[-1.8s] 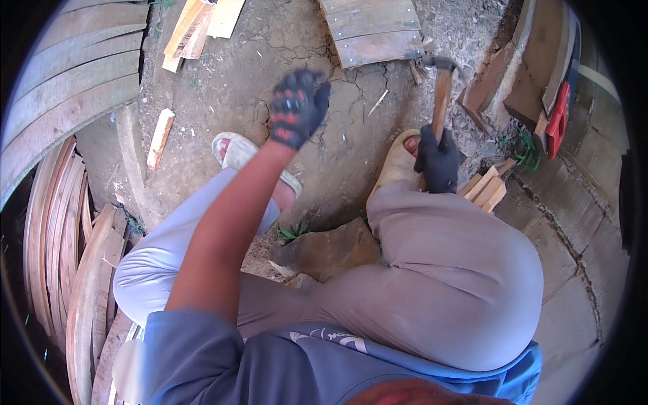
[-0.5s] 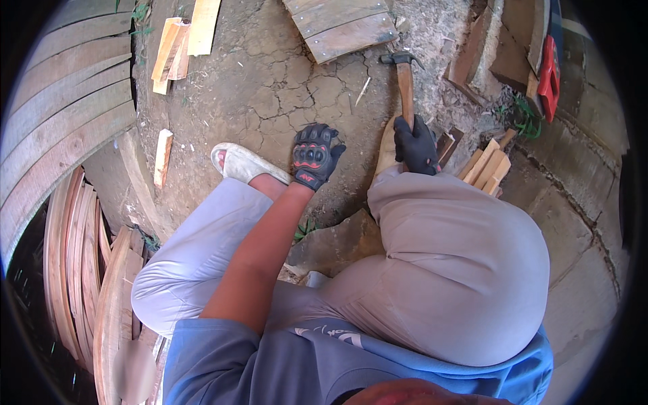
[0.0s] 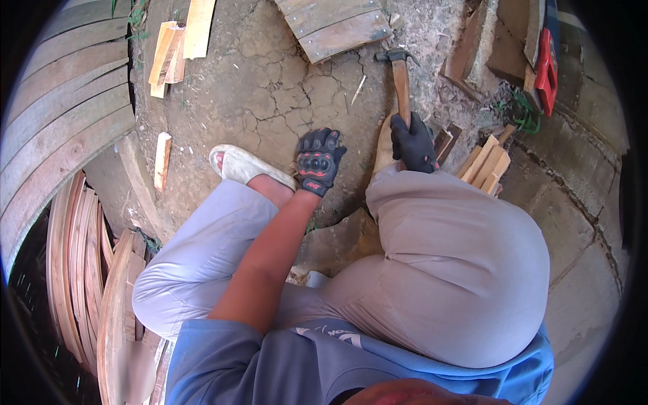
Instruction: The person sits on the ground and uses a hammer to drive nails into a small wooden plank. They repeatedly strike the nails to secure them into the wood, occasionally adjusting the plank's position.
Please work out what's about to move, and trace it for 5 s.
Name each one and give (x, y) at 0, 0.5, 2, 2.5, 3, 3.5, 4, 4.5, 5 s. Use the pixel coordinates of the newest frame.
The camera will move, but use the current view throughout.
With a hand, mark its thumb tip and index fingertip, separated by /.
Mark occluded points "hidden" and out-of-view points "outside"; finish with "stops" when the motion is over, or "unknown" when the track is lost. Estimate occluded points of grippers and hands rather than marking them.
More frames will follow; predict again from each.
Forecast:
claw hammer with wooden handle: (401, 85) (401, 86) (448, 87) (427, 78) (427, 77) (428, 77) (432, 72) (412, 57) (432, 47)
left hand: (343, 150)/(334, 132) (344, 151)/(339, 142) (363, 4)/(353, 6) (372, 31)/(363, 23) (370, 26)/(361, 25) (371, 28)/(364, 22) (381, 30)/(372, 28) stops
right hand: (394, 118)/(396, 127) (394, 117)/(396, 126) (431, 115)/(429, 126) (414, 105)/(413, 113) (414, 104)/(413, 113) (415, 104)/(414, 113) (423, 103)/(424, 113) (427, 102)/(438, 102) (434, 97)/(444, 94)

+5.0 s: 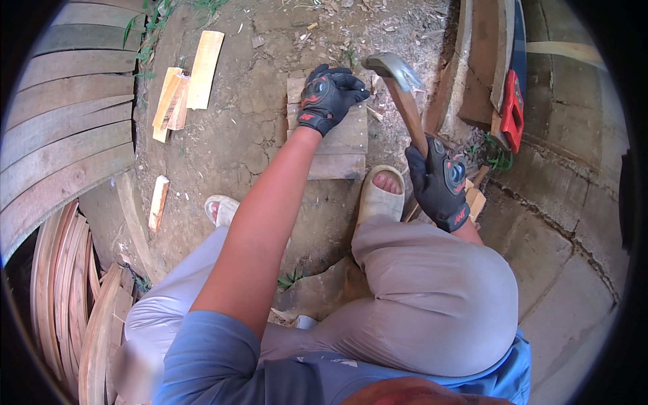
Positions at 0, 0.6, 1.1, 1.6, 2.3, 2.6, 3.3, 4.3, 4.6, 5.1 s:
claw hammer with wooden handle: (407, 107) (398, 114) (413, 97) (439, 96) (430, 85) (403, 109) (414, 113) (405, 98) (415, 109) (416, 111)
left hand: (366, 95)/(359, 91) (363, 97)/(361, 89) (305, 113)/(282, 92) (305, 113)/(280, 93) (307, 109)/(282, 90) (310, 108)/(285, 89) (311, 110)/(288, 92) (309, 108)/(285, 92) (316, 106)/(291, 88) (315, 106)/(291, 89)
right hand: (408, 154)/(418, 150) (408, 154)/(416, 150) (415, 150)/(421, 145) (423, 143)/(429, 140) (426, 145)/(432, 139) (413, 150)/(424, 150) (415, 152)/(419, 148) (416, 146)/(422, 144) (416, 151)/(424, 150) (419, 155)/(424, 153)

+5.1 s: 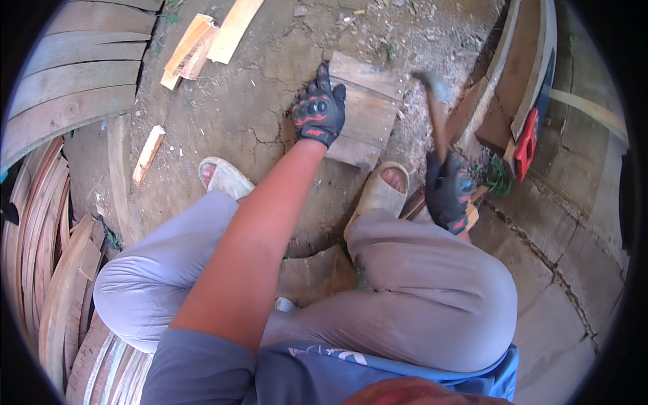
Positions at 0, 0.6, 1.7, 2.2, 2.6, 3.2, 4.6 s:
claw hammer with wooden handle: (437, 116) (498, 105) (430, 120) (447, 115) (427, 110) (493, 119) (458, 155)
right hand: (432, 158)/(435, 157) (451, 148)/(458, 136) (425, 160)/(433, 163) (437, 161)/(443, 164) (426, 157)/(432, 161) (442, 160)/(442, 155) (437, 188)/(438, 187)

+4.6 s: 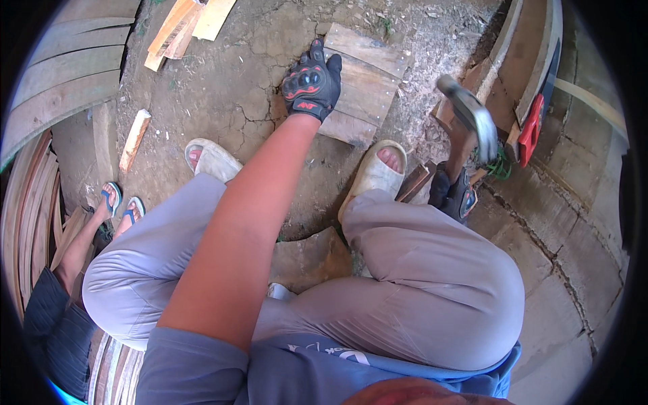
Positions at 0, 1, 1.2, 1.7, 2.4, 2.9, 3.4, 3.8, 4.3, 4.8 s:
claw hammer with wooden handle: (464, 140) (410, 155) (413, 153) (409, 188) (422, 97) (424, 33) (401, 58) (380, 73) (381, 100) (435, 99)
small nailed wooden plank stool: (354, 86) (354, 86) (354, 86) (354, 86) (354, 86) (354, 86) (354, 86) (354, 86) (354, 86) (383, 83)
left hand: (336, 59)/(314, 43) (340, 57)/(316, 40) (341, 55)/(316, 38) (338, 59)/(315, 43) (293, 84)/(296, 76) (263, 96)/(269, 85) (272, 107)/(279, 95) (266, 102)/(271, 90) (295, 86)/(285, 79) (388, 125)/(326, 80)
right hand: (440, 173)/(441, 172) (421, 172)/(426, 167) (419, 172)/(423, 168) (436, 177)/(438, 170) (421, 147)/(428, 139) (414, 86)/(423, 89) (397, 115)/(406, 111) (387, 129)/(394, 119) (388, 149)/(394, 135) (418, 134)/(411, 139)

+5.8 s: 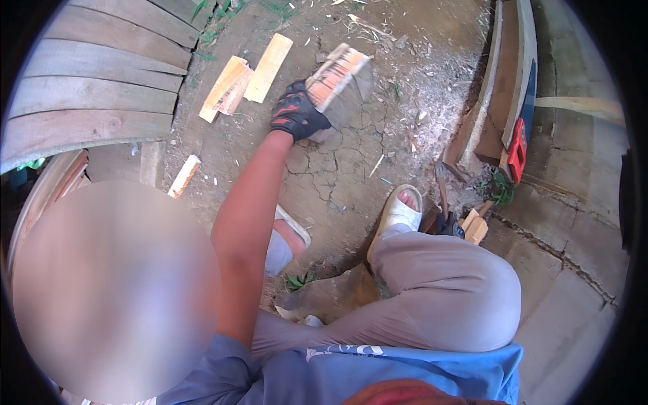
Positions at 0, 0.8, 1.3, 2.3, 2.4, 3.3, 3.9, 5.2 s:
claw hammer with wooden handle: (442, 187) (431, 197) (426, 191) (437, 192) (436, 191) (427, 188) (418, 184) (418, 184)
small nailed wooden plank stool: (337, 86) (310, 90) (425, 103) stops
bunch of metal nails: hidden hidden hidden (335, 205) (335, 205) (335, 205) (335, 205) (295, 182)
left hand: (325, 120)/(302, 87) (297, 97)/(314, 95) (378, 84)/(366, 73) (318, 171)/(327, 157) (317, 171)/(326, 158) (326, 180)/(329, 175) (316, 162)/(318, 158) (282, 166)/(290, 173)
right hand: (443, 215)/(449, 219) (465, 246)/(468, 251) (469, 265)/(471, 270) (443, 236)/(449, 237) (443, 237)/(449, 238) (385, 183)/(381, 179) (373, 180)/(361, 172) (338, 188)/(338, 185)

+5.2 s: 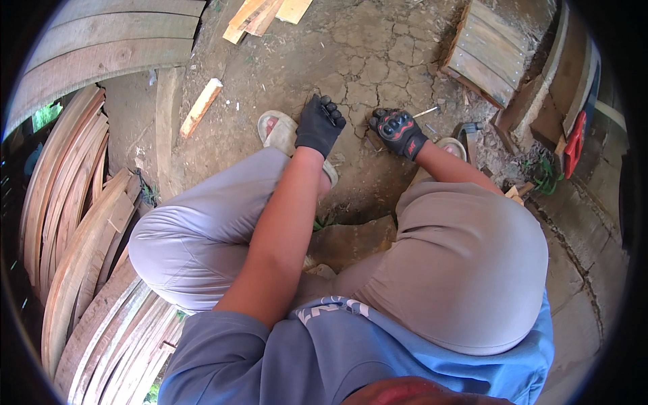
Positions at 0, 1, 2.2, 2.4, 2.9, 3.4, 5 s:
bunch of metal nails: (328, 113) (335, 118) (328, 117) (328, 118) (332, 120) (360, 112) (365, 117)
left hand: (315, 94)/(324, 102) (320, 101)/(333, 104) (322, 99)/(330, 107) (320, 98)/(328, 106) (322, 100)/(331, 108) (338, 95)/(354, 99) (350, 95)/(368, 102)
right hand: (376, 126)/(377, 124) (375, 139)/(373, 133) (372, 122)/(371, 118) (372, 139)/(367, 134) (379, 137)/(375, 132) (383, 130)/(382, 126) (433, 131)/(434, 128)

